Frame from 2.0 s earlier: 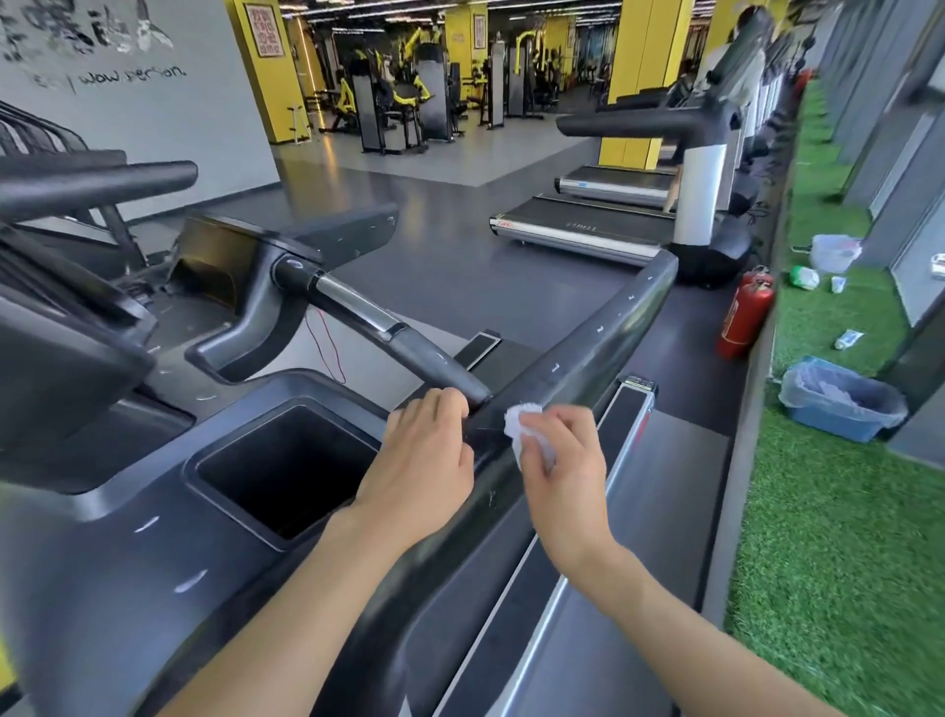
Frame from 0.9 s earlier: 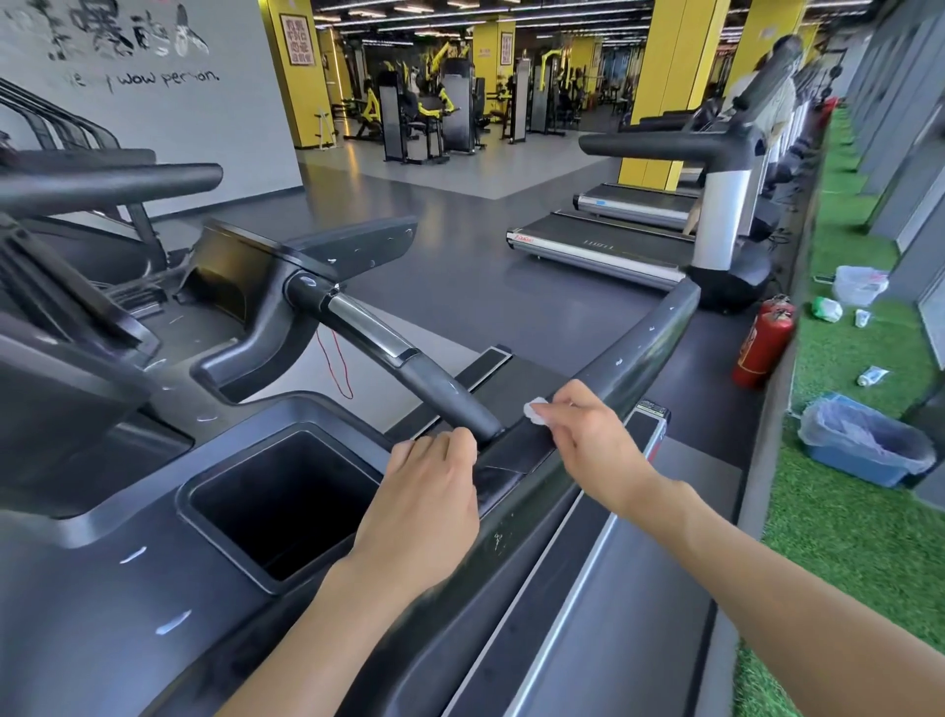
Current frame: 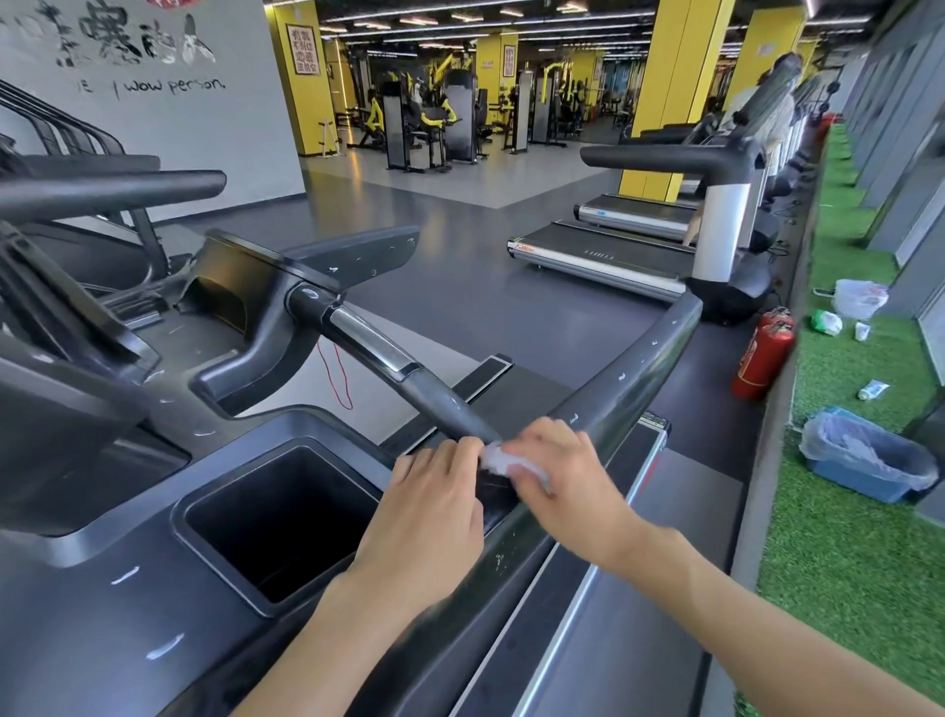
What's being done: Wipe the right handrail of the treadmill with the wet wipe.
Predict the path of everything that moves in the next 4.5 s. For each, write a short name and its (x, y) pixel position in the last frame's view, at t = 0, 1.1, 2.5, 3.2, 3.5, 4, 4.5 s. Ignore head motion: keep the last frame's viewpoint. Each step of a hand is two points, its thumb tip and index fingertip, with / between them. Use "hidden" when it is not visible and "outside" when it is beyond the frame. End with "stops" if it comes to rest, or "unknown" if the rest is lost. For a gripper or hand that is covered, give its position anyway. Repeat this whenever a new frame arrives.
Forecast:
white wet wipe: (505, 463) (520, 469) (551, 416) (538, 430) (586, 390) (550, 413) (579, 385)
left hand: (466, 487)/(484, 454) (495, 481)/(514, 453) (514, 441)/(517, 441) (501, 440)/(510, 435) (508, 435)/(511, 436) (524, 437)/(533, 435) (535, 416)/(545, 413)
right hand: (521, 462)/(490, 450) (568, 469)/(508, 440) (598, 435)/(549, 416) (595, 434)/(539, 421) (634, 422)/(584, 391) (600, 431)/(551, 410) (609, 407)/(568, 388)

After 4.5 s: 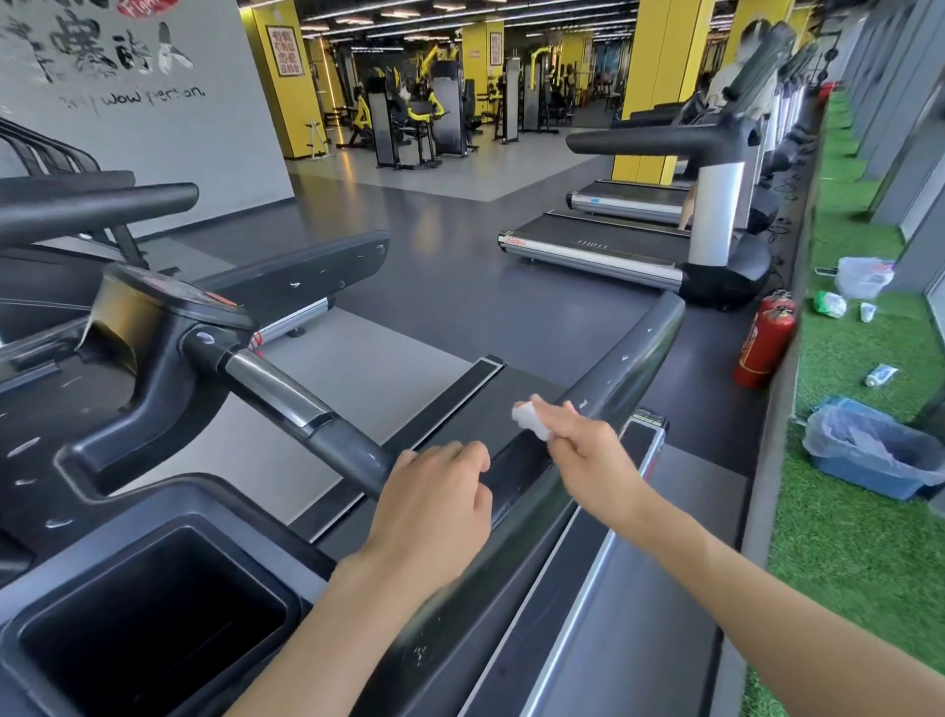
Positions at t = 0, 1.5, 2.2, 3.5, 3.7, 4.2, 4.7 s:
white wet wipe: (530, 418) (548, 413) (541, 415) (564, 398) (611, 357) (589, 376) (587, 373)
left hand: (469, 468)/(484, 460) (500, 444)/(508, 443) (519, 425)/(531, 421) (520, 414)/(537, 414) (521, 415)/(542, 415) (556, 391)/(568, 383) (566, 377)/(577, 373)
right hand: (565, 443)/(518, 423) (607, 421)/(547, 410) (593, 411)/(538, 409) (615, 401)/(561, 393) (669, 389)/(615, 352) (645, 395)/(591, 367) (631, 390)/(584, 376)

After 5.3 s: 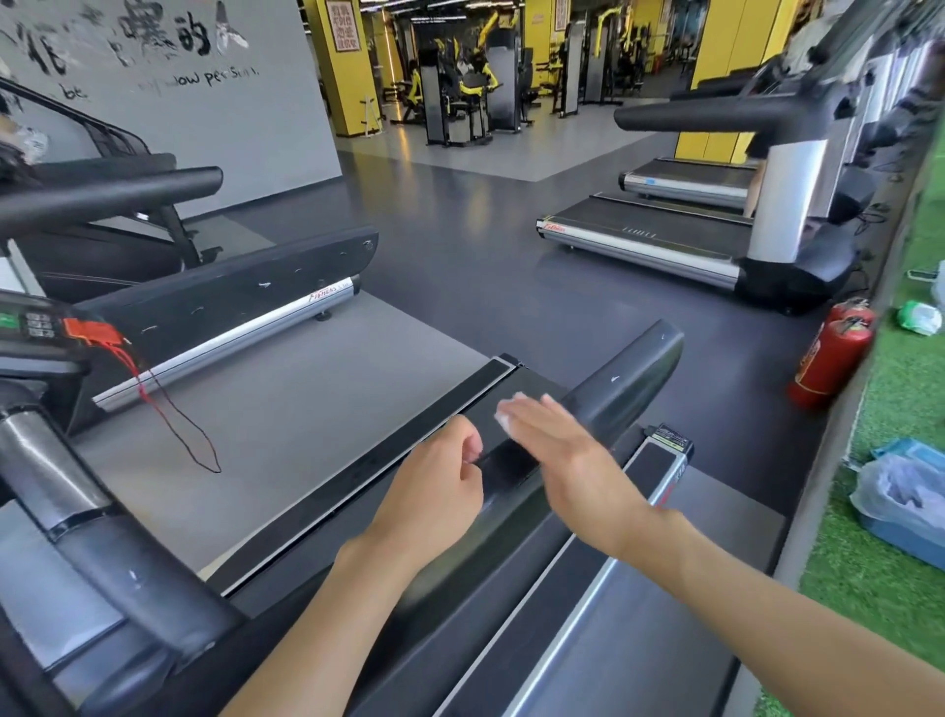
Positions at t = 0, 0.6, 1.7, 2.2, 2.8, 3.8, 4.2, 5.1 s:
white wet wipe: (505, 421) (555, 394) (530, 425) (600, 370) (584, 375) (560, 394) (609, 350) (598, 374)
left hand: (457, 461)/(478, 456) (497, 464)/(486, 456) (543, 443)/(521, 432) (543, 440)/(514, 432) (545, 439)/(517, 434) (567, 419)/(555, 410) (571, 414)/(561, 397) (603, 392)/(584, 382)
right hand: (570, 446)/(509, 415) (620, 435)/(563, 386) (581, 443)/(526, 418) (636, 392)/(602, 367) (639, 406)/(587, 368) (620, 413)/(567, 387) (657, 379)/(611, 347) (639, 394)/(596, 368)

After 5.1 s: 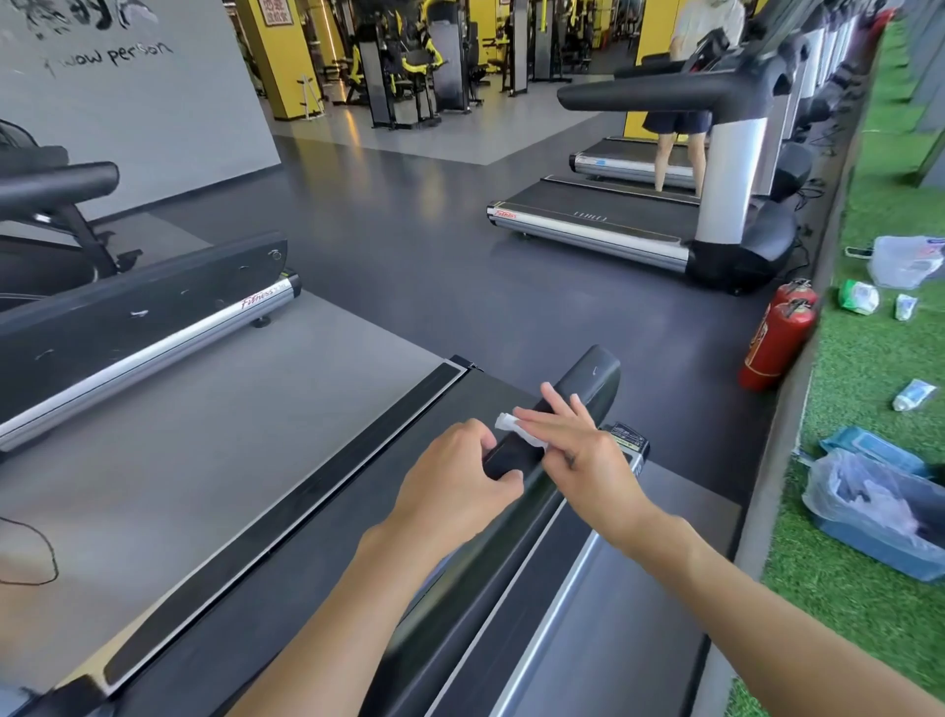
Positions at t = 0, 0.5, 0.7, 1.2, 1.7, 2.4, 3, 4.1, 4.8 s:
white wet wipe: (517, 427) (571, 366) (526, 412) (578, 362) (543, 393) (565, 370) (582, 366) (474, 436) outside
left hand: (515, 463)/(494, 449) (521, 466)/(498, 445) (522, 455)/(504, 437) (529, 448)/(511, 435) (546, 434)/(527, 426) (556, 425)/(543, 415) (555, 423)/(542, 408) (458, 441)/(468, 430) outside
right hand: (566, 450)/(514, 420) (612, 396)/(571, 365) (578, 438)/(523, 399) (615, 392)/(581, 354) (603, 416)/(545, 389) (625, 401)/(564, 370) (646, 416)/(581, 370) (501, 456)/(460, 427) outside

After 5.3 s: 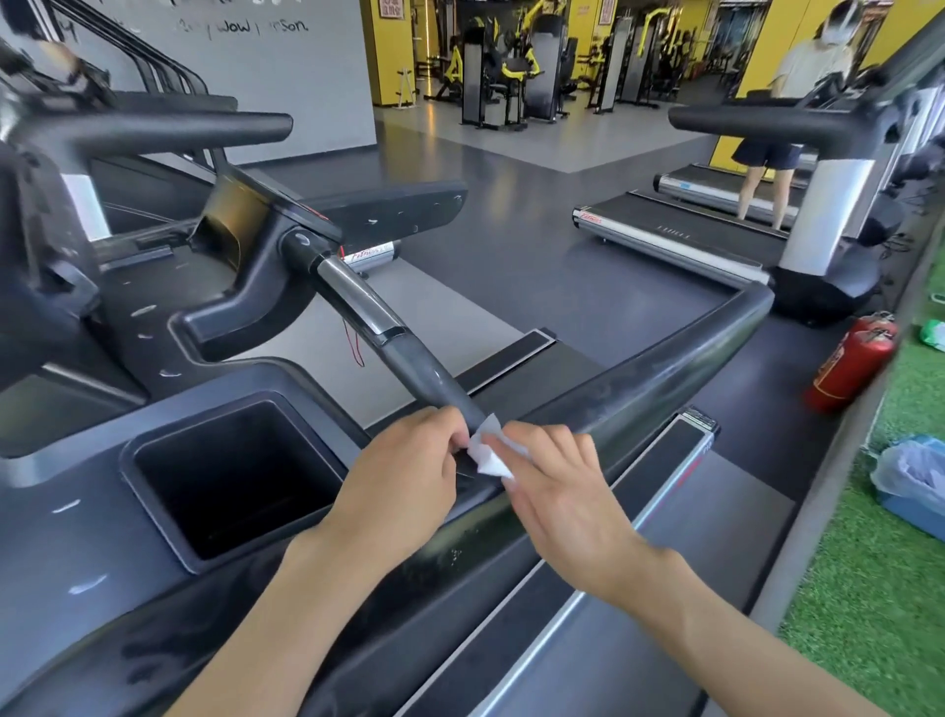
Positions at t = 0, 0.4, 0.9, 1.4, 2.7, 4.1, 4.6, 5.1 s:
white wet wipe: (490, 449) (543, 404) (581, 387) (603, 376) (668, 334) (739, 287) (755, 279) (748, 285)
left hand: (436, 437)/(461, 438) (495, 422)/(520, 400) (528, 392)/(548, 383) (570, 370)/(583, 370) (646, 339)/(655, 345) (698, 309)/(706, 313) (738, 300)/(730, 298) (758, 299)/(743, 287)
right hand: (520, 475)/(490, 437) (577, 419)/(542, 396) (614, 396)/(586, 387) (623, 382)/(603, 374) (672, 340)/(665, 347) (744, 287)/(745, 307) (769, 280)/(773, 300) (768, 287)/(760, 304)

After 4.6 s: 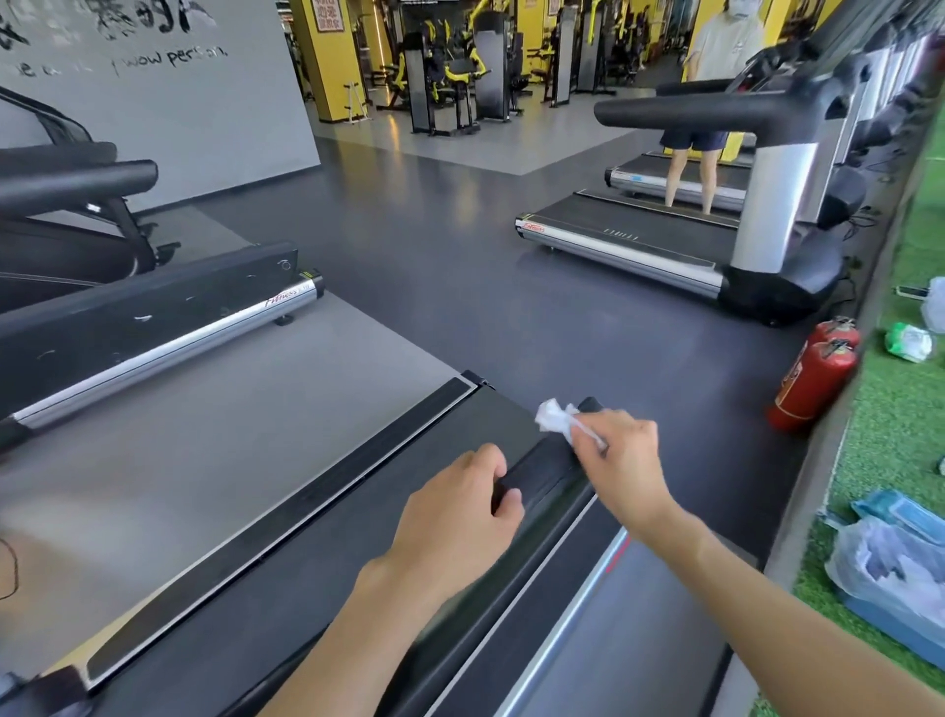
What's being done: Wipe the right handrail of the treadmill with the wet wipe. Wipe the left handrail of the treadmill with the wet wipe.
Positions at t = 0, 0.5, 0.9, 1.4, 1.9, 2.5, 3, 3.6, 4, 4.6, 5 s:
white wet wipe: (561, 420) (564, 418) (604, 365) (608, 245) (478, 208) (291, 78) (197, 129) (66, 496) outside outside outside
left hand: (512, 481)/(502, 476) (564, 455)/(549, 430) (596, 377)/(583, 393) (607, 244)/(618, 250) (479, 204)/(475, 217) (300, 79)/(305, 99) (168, 111)/(184, 132) (51, 657)/outside outside outside outside
right hand: (582, 419)/(586, 456) (589, 424)/(584, 447) (620, 368)/(617, 381) (616, 247)/(617, 256) (485, 197)/(499, 198) (288, 73)/(299, 76) (191, 110)/(189, 131) (58, 498)/(52, 467) outside outside outside

